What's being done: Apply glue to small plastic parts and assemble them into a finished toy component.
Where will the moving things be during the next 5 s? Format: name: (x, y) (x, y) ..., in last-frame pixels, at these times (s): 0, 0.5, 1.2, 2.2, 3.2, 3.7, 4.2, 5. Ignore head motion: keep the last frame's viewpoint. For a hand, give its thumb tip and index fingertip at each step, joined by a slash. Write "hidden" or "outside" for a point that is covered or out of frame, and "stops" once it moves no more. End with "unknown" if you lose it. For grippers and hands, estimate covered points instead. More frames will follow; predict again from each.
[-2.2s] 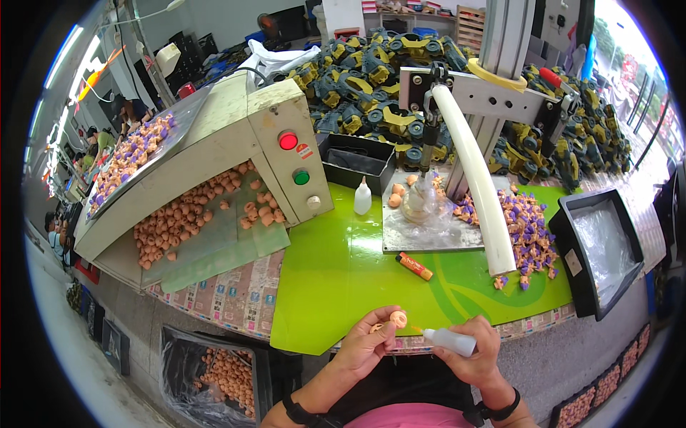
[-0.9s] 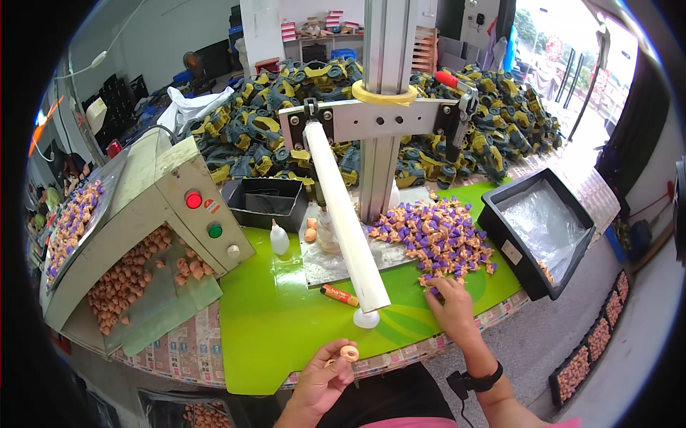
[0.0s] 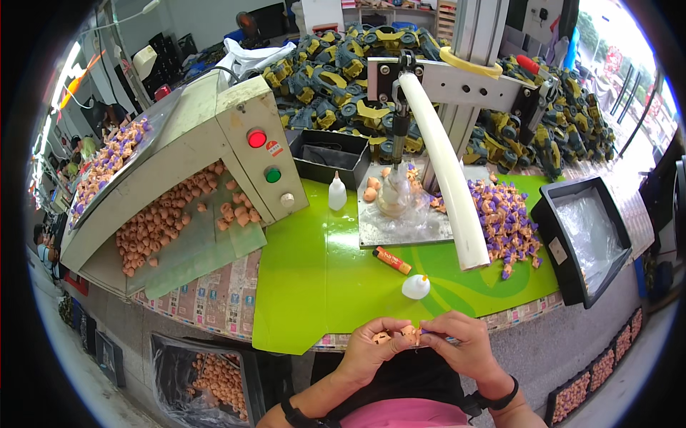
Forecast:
long white press lever: (448, 166) (448, 166) (397, 32) (387, 38) (387, 38) (389, 32) (386, 107) (383, 147)
peach doll head: (408, 333) (404, 332) (362, 324) (303, 279) (376, 198) (376, 199) hidden hidden
purple and peach doll body: (421, 335) (416, 330) (367, 314) (307, 267) (387, 201) (386, 199) hidden hidden
small purple and peach doll: hidden hidden (398, 197) (591, 229) hidden hidden hidden hidden
left hand: (408, 337)/(408, 325) (396, 333)/(403, 325) (351, 321)/(368, 321) (293, 274)/(307, 276) (391, 201)/(386, 195) (387, 201)/(378, 199) (386, 203)/(381, 192) (331, 319)/(340, 311)
right hand: (425, 338)/(426, 326) (422, 333)/(422, 318) (427, 87)/(433, 45) (587, 222)/(589, 219) (475, 248)/(473, 234) (388, 64)/(411, 29) (365, 115)/(360, 80) (429, 280)/(428, 248)

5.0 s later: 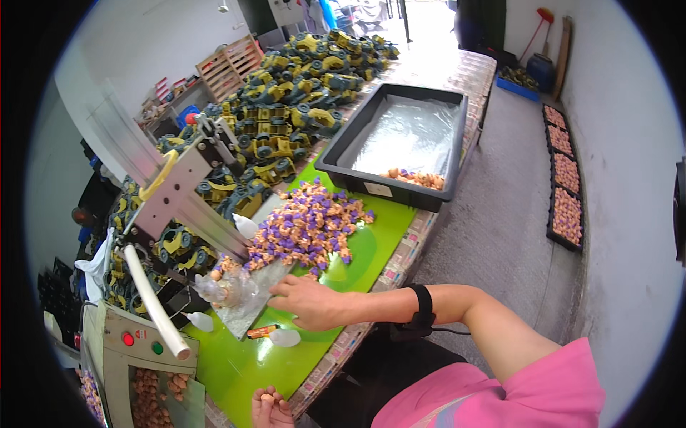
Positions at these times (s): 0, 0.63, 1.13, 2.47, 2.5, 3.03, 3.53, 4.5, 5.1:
white glue bottle with yellow nozzle: (285, 338) (278, 339) (284, 339) (324, 357) (324, 356) (324, 360) (329, 359) (274, 340) (274, 340)
peach doll head: (267, 400) (291, 405) (293, 395) (303, 378) (304, 377) (306, 376) (305, 376) (295, 385) (297, 388)
left hand: (268, 401)/(268, 391) (280, 408)/(285, 397) (288, 404)/(284, 389) (301, 385)/(297, 369) (301, 385)/(297, 369) (303, 383)/(299, 368) (303, 383)/(298, 369) (301, 396)/(287, 382) (302, 399)/(288, 384)
right hand: (299, 319)/(275, 301) (283, 354)/(263, 331) (287, 353)/(267, 332) (333, 375)/(323, 348) (333, 374)/(323, 349) (335, 375)/(322, 354) (338, 371)/(327, 351) (311, 303)/(295, 289) (319, 285)/(312, 280)

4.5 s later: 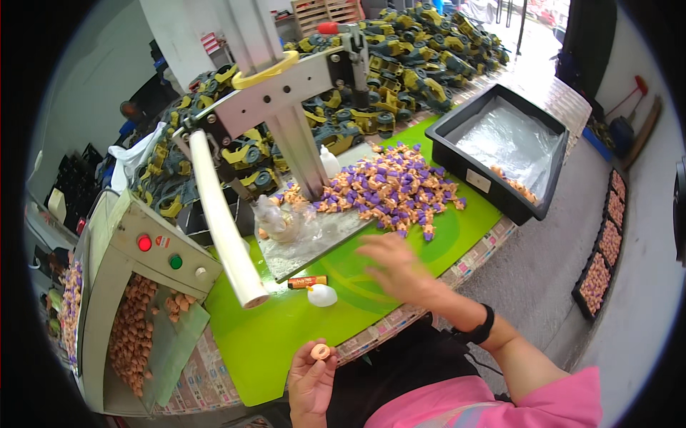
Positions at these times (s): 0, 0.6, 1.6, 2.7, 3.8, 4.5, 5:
long white press lever: (220, 219) (220, 219) (220, 219) (220, 57) (205, 91) (205, 91) (198, 86)
peach doll head: hidden hidden hidden (263, 237) (489, 128) (500, 151) (500, 151)
purple and peach doll body: hidden hidden hidden hidden (493, 135) (503, 157) (503, 157)
peach doll head: (319, 351) (321, 355) (355, 353) (324, 338) (238, 336) (280, 229) (286, 225)
purple and peach doll body: hidden (396, 228) (365, 353) (328, 327) (229, 329) (273, 229) (290, 221)
left hand: (321, 365)/(311, 345) (322, 368)/(312, 347) (353, 363)/(357, 343) (321, 342)/(325, 331) (236, 339)/(236, 331) (287, 226)/(278, 224) (292, 226)/(281, 222)
right hand: (370, 270)/(362, 250) (384, 254)/(379, 247) (377, 352)/(367, 347) (158, 130)/(147, 71) (486, 133)/(487, 126) (368, 207)/(364, 197) (169, 117)/(194, 61)

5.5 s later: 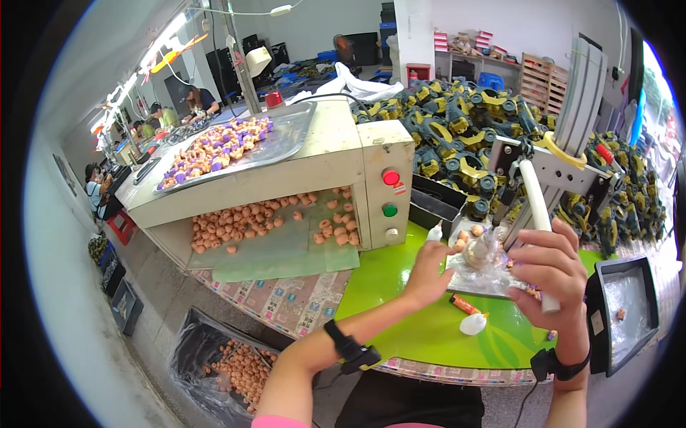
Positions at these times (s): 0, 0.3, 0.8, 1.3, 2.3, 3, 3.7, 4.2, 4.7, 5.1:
handful of peach doll heads: hidden (339, 229) (339, 229) (339, 229) (354, 257) (400, 269) (404, 262) (398, 270) stops
left hand: (451, 271)/(453, 254) (339, 249)/(333, 235) (285, 201)/(273, 193) (296, 209)/(290, 203) (363, 255)/(354, 244) (393, 268)/(387, 253) (390, 262)/(385, 256) (359, 250)/(362, 251) (333, 256)/(334, 246) (317, 241)/(325, 234)
right hand: (519, 285)/(526, 264) (547, 313)/(567, 280) (563, 341)/(569, 328) (564, 334)/(566, 322) (572, 355)/(575, 344) (527, 396)/(527, 391) (384, 382)/(383, 359) (392, 395)/(379, 385) (385, 385)/(361, 387) (373, 427)/(353, 421)

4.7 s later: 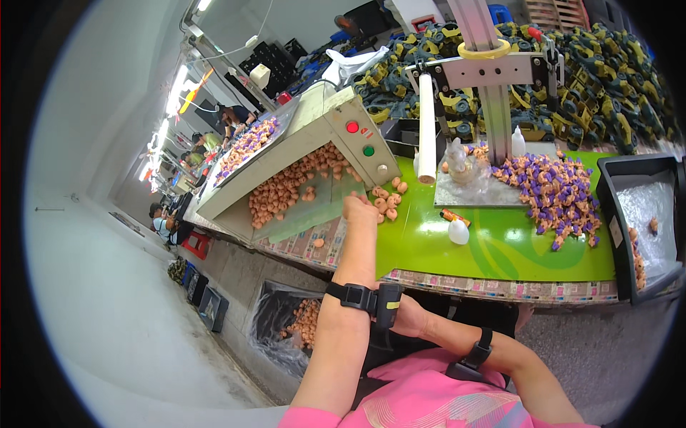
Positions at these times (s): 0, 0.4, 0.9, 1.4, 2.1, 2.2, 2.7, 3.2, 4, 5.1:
white glue bottle with yellow nozzle: (458, 232) (458, 232) (458, 232) (458, 232) (458, 232) (458, 232) (458, 232) (458, 232) (458, 232) (459, 254)
peach doll head: (318, 243) (318, 243) (318, 243) (318, 243) (318, 243) (318, 243) (318, 243) (318, 243) (368, 235) (426, 248)
left hand: (350, 198)/(352, 191) (334, 189)/(341, 183) (415, 196)/(410, 193) (378, 181)/(392, 183) (366, 352)/(374, 360) (367, 355)/(373, 364) (349, 379)/(345, 391) (329, 381)/(320, 389) (371, 237)/(375, 235) (425, 253)/(431, 244)
right hand: (380, 287)/(362, 289) (366, 324)/(351, 316) (372, 324)/(357, 313) (385, 321)/(371, 308) (467, 422)/(471, 417) (464, 426)/(466, 421) outside (499, 367)/(503, 353) (489, 259)/(498, 237) (457, 271)/(478, 255)

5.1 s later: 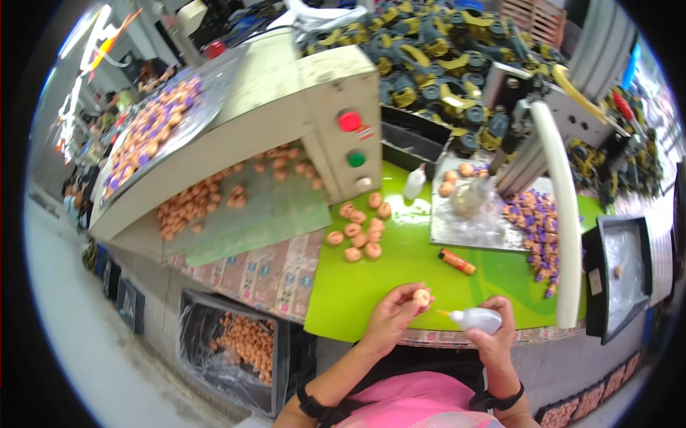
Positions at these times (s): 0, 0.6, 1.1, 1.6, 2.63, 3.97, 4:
white glue bottle with yellow nozzle: (478, 320) (486, 321) (481, 322) (488, 330) (476, 293) stops
peach doll head: (421, 297) (433, 306) (433, 307) (432, 309) (422, 308) (461, 331) (461, 331)
left hand: (417, 301)/(421, 286) (426, 309)/(431, 296) (426, 309)/(432, 297) (427, 311)/(431, 299) (420, 312)/(422, 299) (452, 332)/(460, 319) (452, 332)/(460, 320)
right hand: (466, 331)/(485, 308) (464, 333)/(484, 315) (459, 334)/(479, 315) (466, 338)/(488, 322) (490, 300)/(500, 279) (481, 339)/(487, 327) (480, 341)/(486, 327)

